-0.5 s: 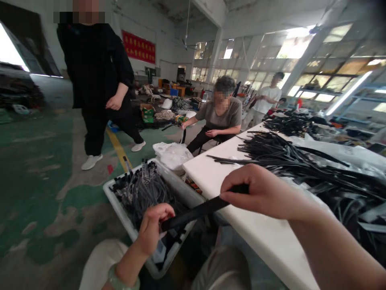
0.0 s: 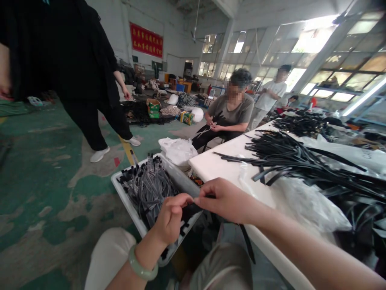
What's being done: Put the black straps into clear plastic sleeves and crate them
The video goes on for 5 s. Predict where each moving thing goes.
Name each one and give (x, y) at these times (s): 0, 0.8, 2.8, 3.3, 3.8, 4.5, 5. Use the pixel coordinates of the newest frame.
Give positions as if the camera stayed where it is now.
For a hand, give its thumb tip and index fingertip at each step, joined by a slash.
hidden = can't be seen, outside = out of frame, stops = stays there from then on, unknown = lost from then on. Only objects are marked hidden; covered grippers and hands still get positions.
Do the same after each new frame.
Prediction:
black strap: (240, 227) (187, 209) hidden hidden hidden hidden hidden
black strap: hidden hidden hidden hidden (275, 179) (285, 214) (289, 210)
clear plastic sleeve: (246, 180) (246, 180) (250, 188) hidden hidden (192, 231) (190, 225)
left hand: (179, 210)/(195, 214) (182, 197)/(196, 205) unknown
right hand: (194, 201)/(203, 210) (190, 213)/(196, 221) (273, 210)/(270, 206) unknown

